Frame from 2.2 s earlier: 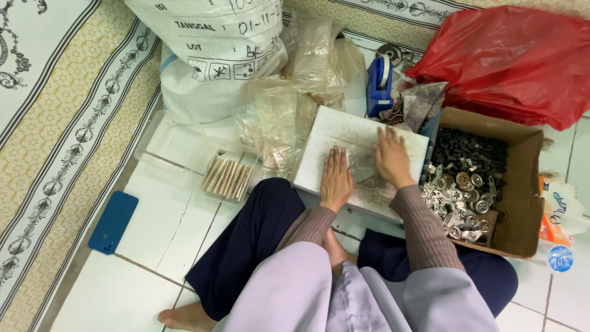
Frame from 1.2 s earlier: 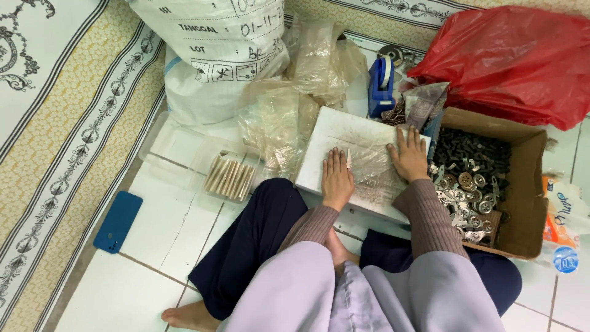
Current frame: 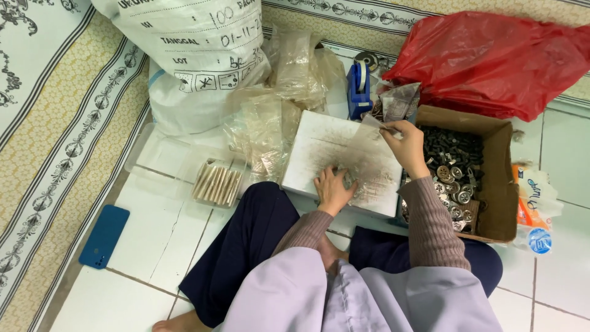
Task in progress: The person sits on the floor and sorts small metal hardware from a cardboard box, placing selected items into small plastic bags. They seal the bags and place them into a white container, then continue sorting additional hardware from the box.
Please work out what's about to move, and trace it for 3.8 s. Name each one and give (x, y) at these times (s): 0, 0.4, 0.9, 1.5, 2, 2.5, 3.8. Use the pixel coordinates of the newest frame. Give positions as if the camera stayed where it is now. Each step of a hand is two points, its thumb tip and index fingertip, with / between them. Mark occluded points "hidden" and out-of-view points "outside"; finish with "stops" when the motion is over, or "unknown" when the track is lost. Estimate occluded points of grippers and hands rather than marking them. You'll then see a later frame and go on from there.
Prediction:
small clear plastic bag of hardware: (364, 157) (354, 168) (354, 166) (352, 167) (352, 167) (352, 169) (353, 172)
left hand: (359, 180)/(346, 172) (348, 143)/(355, 138) (336, 142)/(343, 143) (347, 144)/(345, 140) (342, 147)/(346, 143) (344, 151)/(341, 149) (341, 152)/(341, 145)
right hand: (382, 130)/(382, 126) (361, 143)/(357, 139) (382, 145)/(376, 144) (382, 146)/(374, 145) (372, 146)/(371, 141) (375, 148)/(366, 149) (368, 155)/(368, 145)

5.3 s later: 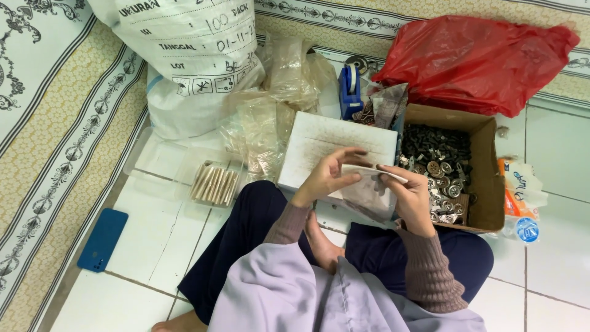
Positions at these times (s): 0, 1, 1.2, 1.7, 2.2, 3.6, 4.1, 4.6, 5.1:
small clear plastic bag of hardware: (369, 189) (374, 177) (371, 186) (379, 184) (379, 177) (362, 180) (362, 172) stops
left hand: (364, 178)/(368, 153) (371, 165)/(380, 166) (365, 173)/(374, 167) (368, 182)/(380, 156) (366, 171)/(376, 170) (361, 169)/(368, 164) (358, 170)/(362, 150) (357, 170)/(363, 160) (356, 160)/(356, 169)
right hand: (380, 175)/(378, 167) (390, 175)/(385, 165) (389, 184)/(387, 173) (397, 193)/(394, 166) (387, 171)/(383, 158) (384, 172)/(374, 171) (381, 178)/(383, 154) (378, 169)/(376, 167) (370, 170)/(369, 168)

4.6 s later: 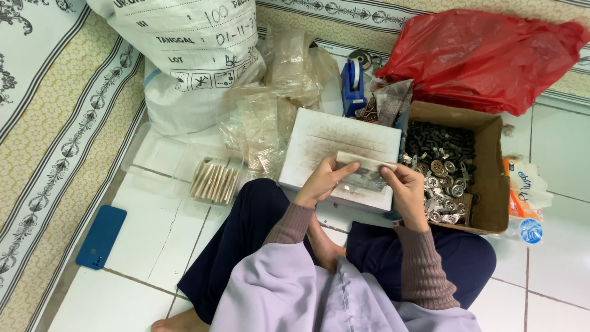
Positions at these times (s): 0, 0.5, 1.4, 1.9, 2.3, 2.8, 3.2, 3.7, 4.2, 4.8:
small clear plastic bag of hardware: (363, 172) (360, 173) (360, 173) (366, 174) (355, 169) (316, 141) (323, 146) stops
left hand: (359, 168)/(364, 158) (358, 159)/(358, 167) (333, 145)/(351, 154) (359, 160)/(364, 160) (353, 162)/(352, 159) (314, 140)/(313, 141) (322, 147)/(319, 147) stops
right hand: (380, 167)/(378, 165) (372, 169)/(370, 166) (379, 168)/(378, 167) (386, 168)/(383, 166) (369, 164)/(369, 161) (365, 108)/(367, 106) (354, 97)/(358, 98) (359, 96)/(360, 100) (355, 117)/(356, 122) (358, 121)/(361, 125)

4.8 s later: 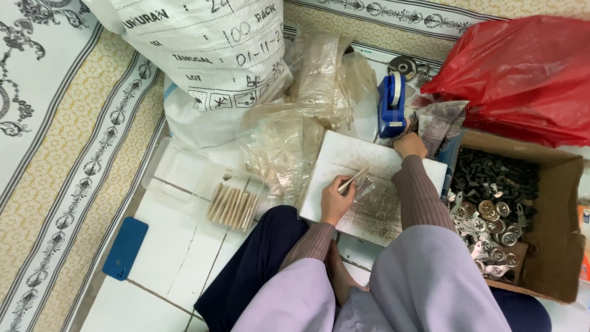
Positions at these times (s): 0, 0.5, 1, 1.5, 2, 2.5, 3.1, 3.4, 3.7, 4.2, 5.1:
small clear plastic bag of hardware: (356, 182) (355, 183) (353, 181) (388, 241) (389, 258) (395, 254) (399, 257) (398, 276) (394, 277) (371, 269) (240, 237)
left hand: (354, 182)/(352, 180) (355, 183)/(353, 181) (349, 182)/(351, 183) (377, 231)/(383, 236) (377, 251)/(386, 260) (379, 255)/(389, 261) (374, 252)/(381, 265) (386, 262)/(383, 269) (394, 284)/(386, 277) (368, 277)/(365, 271) (240, 243)/(235, 239)
right hand: (400, 142)/(402, 146) (412, 151)/(415, 147) (404, 224)/(402, 220) (388, 239)/(385, 237) (393, 252)/(390, 251) (392, 250)/(392, 252) (392, 264)/(424, 268) (401, 272)/(406, 268) (395, 275)/(392, 266) (378, 270)/(376, 266) (248, 234)/(239, 232)

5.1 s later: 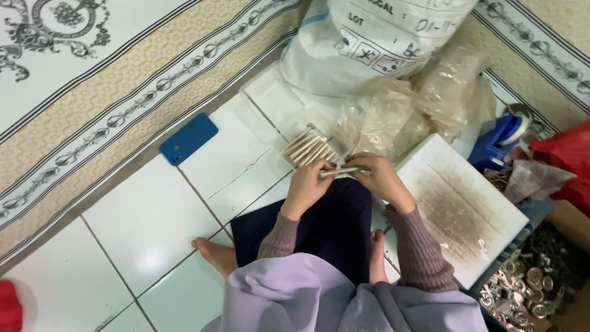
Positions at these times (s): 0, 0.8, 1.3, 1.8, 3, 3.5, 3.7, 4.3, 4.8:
small clear plastic bag of hardware: (341, 172) (297, 136) (304, 136) (304, 136) hidden hidden hidden hidden hidden
left hand: (337, 177)/(332, 172) (291, 146)/(286, 137) (292, 142)/(293, 139) (298, 142)/(298, 139) (364, 174)/(346, 149) (477, 218)/(472, 182) (520, 262)/(525, 231) (479, 281)/(485, 268) (468, 278)/(478, 274)
right hand: (350, 173)/(343, 167) (309, 130)/(300, 122) (321, 130)/(323, 126) (318, 142)/(314, 132) (377, 171)/(390, 149) (483, 227)/(514, 210) (525, 265)/(554, 255) (486, 283)/(505, 288) (479, 288)/(502, 282)

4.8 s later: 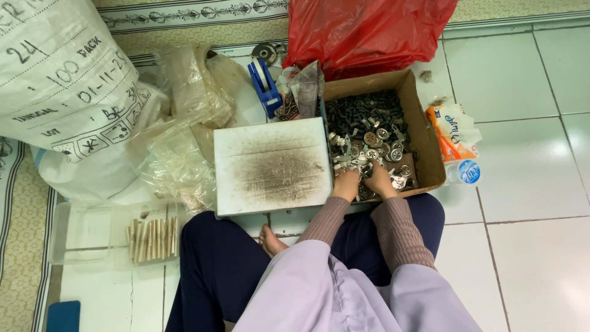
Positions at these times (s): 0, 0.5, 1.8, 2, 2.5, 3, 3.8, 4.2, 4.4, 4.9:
small silver metal hardware pieces: hidden hidden hidden hidden hidden hidden (368, 165) (338, 175) (305, 181) (296, 186)
left hand: (351, 183)/(353, 173) (354, 167)/(351, 155) (360, 164)/(355, 149) (359, 163)/(360, 159) (353, 178)/(347, 164) (351, 180)/(350, 169) (368, 167)/(367, 161) (335, 178)/(334, 170) (301, 185)/(299, 180) (289, 185)/(284, 183)
right hand: (362, 180)/(370, 160) (374, 161)/(379, 159) (364, 159)/(368, 158) (374, 157)/(372, 158) (356, 184)/(359, 174) (358, 177)/(364, 171) (372, 161)/(374, 156) (343, 177)/(348, 171) (308, 182)/(310, 175) (304, 184)/(303, 175)

